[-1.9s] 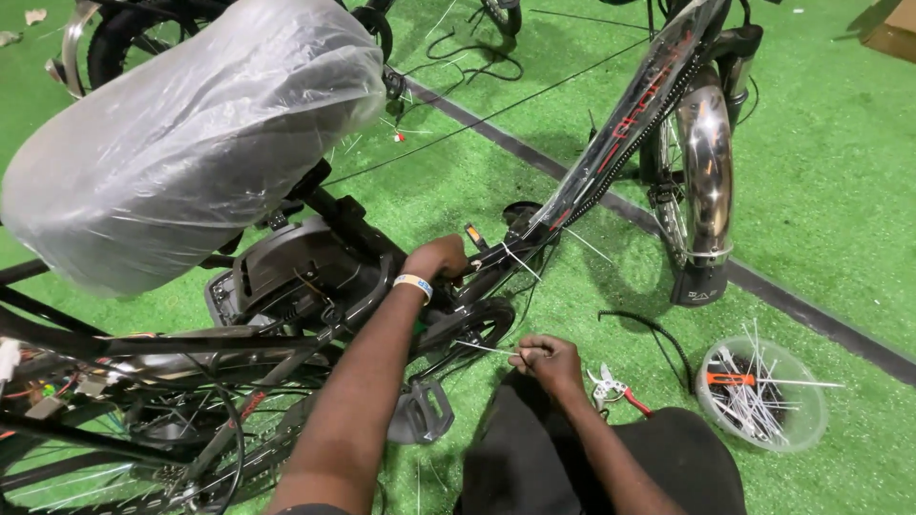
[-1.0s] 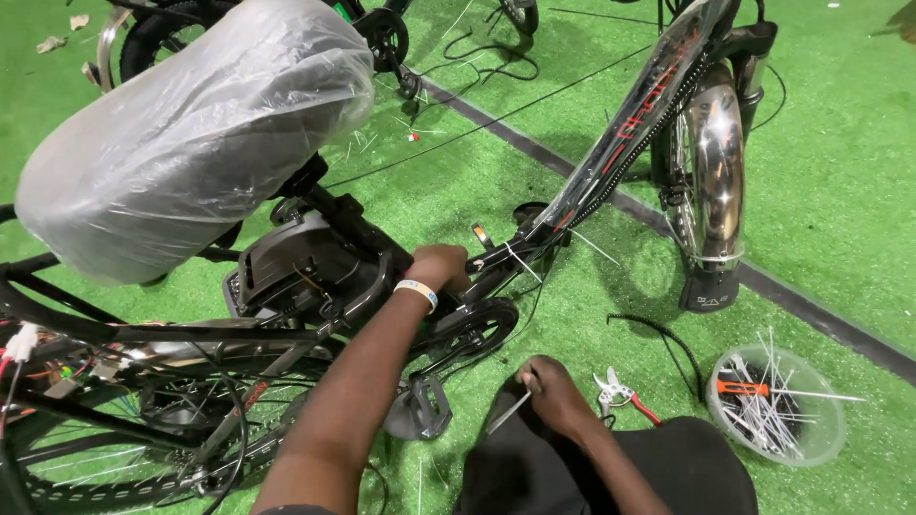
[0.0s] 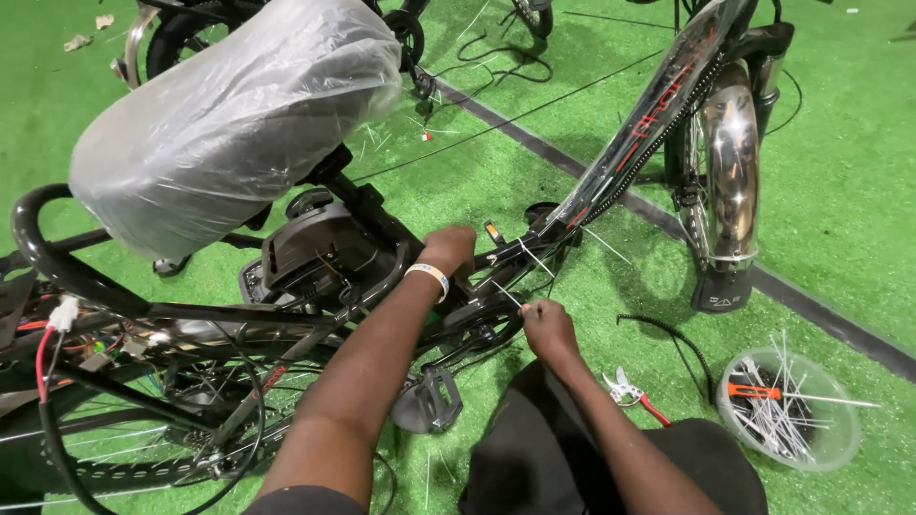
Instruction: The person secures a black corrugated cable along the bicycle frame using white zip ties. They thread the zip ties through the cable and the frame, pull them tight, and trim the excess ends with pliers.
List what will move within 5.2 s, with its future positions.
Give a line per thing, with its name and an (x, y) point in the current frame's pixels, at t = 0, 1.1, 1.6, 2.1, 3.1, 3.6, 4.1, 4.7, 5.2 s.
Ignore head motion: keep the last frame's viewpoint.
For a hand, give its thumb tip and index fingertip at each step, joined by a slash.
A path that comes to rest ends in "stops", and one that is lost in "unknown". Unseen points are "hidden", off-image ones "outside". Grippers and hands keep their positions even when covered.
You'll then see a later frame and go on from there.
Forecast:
white zip tie: (508, 295) (479, 280) (489, 261) (490, 264) (487, 283) (488, 278) (495, 275) (480, 274) (488, 261)
left hand: (462, 261)/(461, 252) (458, 253)/(457, 245) (464, 266)/(468, 262) (464, 263)/(463, 239) (469, 259)/(460, 247) (465, 256)/(467, 220) (465, 257)/(461, 237) (464, 266)/(467, 237) (473, 274)/(473, 262)
right hand: (525, 310)/(523, 321) (474, 283)/(471, 289) (490, 264)/(488, 253) (494, 268)/(502, 260) (499, 294)/(509, 296) (492, 284)/(496, 283) (509, 281)/(516, 287) (482, 280)/(486, 277) (486, 265)/(496, 263)

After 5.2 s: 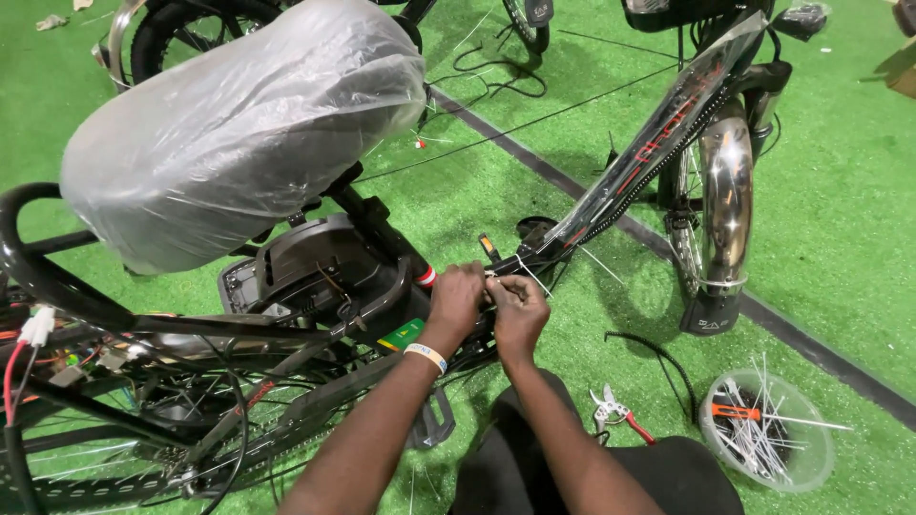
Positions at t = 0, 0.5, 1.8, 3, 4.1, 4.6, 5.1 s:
white zip tie: (490, 276) (492, 280) (485, 273) (486, 278) (472, 296) (464, 311) (466, 311)
left hand: (472, 288)/(473, 276) (473, 291)/(472, 276) (463, 283)/(469, 271) (472, 280)/(470, 281) (472, 303)/(457, 258) (456, 302)/(448, 247) (464, 309)/(449, 276)
right hand: (490, 281)/(500, 279) (495, 282)/(500, 277) (486, 280)/(491, 272) (485, 284)/(480, 279) (478, 306)/(468, 313) (467, 322)/(461, 327) (469, 316)/(461, 320)

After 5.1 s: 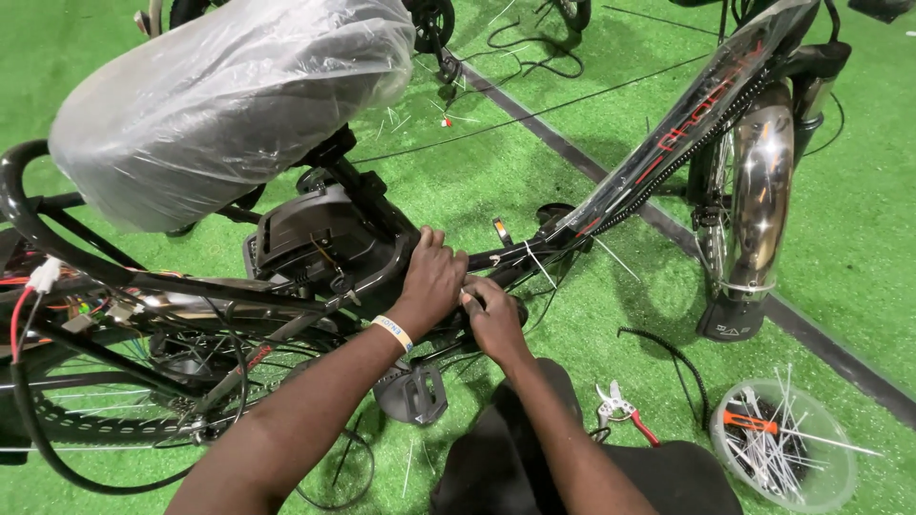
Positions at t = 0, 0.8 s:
right hand: (468, 297)/(459, 301) (465, 283)/(460, 282)

